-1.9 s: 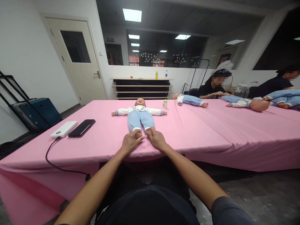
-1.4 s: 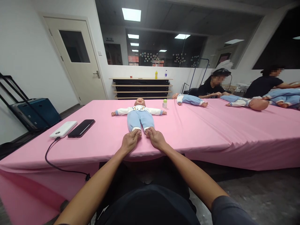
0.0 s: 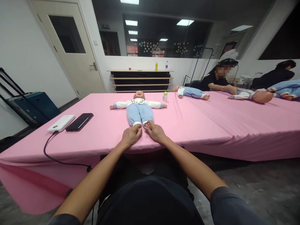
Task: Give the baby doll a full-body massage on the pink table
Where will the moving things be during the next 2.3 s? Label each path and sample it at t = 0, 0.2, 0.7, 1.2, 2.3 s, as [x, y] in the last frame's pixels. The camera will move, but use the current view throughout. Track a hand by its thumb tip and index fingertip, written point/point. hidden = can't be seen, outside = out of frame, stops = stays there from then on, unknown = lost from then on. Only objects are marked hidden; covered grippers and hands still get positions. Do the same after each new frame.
left hand: [142, 129]/[142, 127] [142, 130]/[141, 125] [143, 130]/[144, 127] [144, 131]/[144, 124] [153, 125]/[148, 129]
right hand: [146, 128]/[147, 125] [145, 130]/[147, 126] [146, 131]/[146, 126] [146, 131]/[146, 127] [154, 126]/[150, 126]

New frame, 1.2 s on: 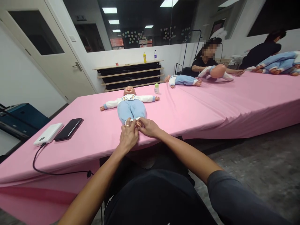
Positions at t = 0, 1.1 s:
left hand: [138, 128]/[137, 120] [146, 120]/[142, 125]
right hand: [140, 127]/[139, 123] [147, 120]/[143, 122]

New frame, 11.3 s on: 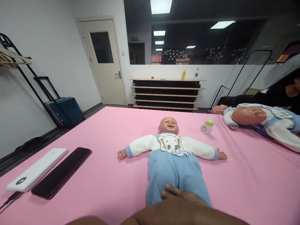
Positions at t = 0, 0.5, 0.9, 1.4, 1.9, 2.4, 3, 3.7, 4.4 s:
baby doll in blue and white elephant romper: [172, 161] [172, 161] [172, 161] [172, 161] [171, 165] [169, 165] [170, 167] stops

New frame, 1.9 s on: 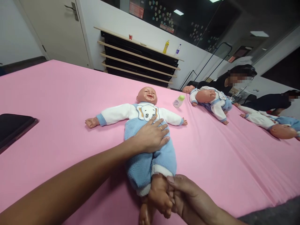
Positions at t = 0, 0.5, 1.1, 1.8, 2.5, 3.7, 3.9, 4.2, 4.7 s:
baby doll in blue and white elephant romper: [149, 129] [147, 129] [147, 131] [148, 132] [148, 131] [143, 134] [144, 132] [144, 131] [141, 130]
left hand: [169, 138]/[170, 131] [178, 145]/[174, 132] [180, 154]/[177, 146] [178, 160]/[174, 147] [190, 187]/[185, 171] [134, 108]/[130, 110] [134, 108]/[130, 110] [132, 109]/[128, 111] [126, 106]/[122, 105]
right hand: [167, 172]/[168, 199] [171, 173]/[167, 186] [175, 169]/[169, 193] [174, 182]/[175, 202] [182, 144]/[182, 140] [166, 113]/[166, 116] [167, 113]/[167, 116] [167, 113]/[167, 117] [166, 114]/[166, 112]

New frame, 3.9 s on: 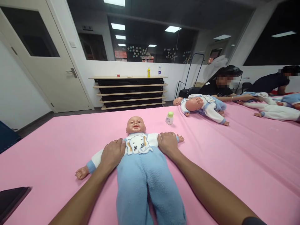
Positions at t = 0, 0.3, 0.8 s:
left hand: [124, 142]/[122, 144] [123, 144]/[121, 146] [117, 142]/[114, 141]

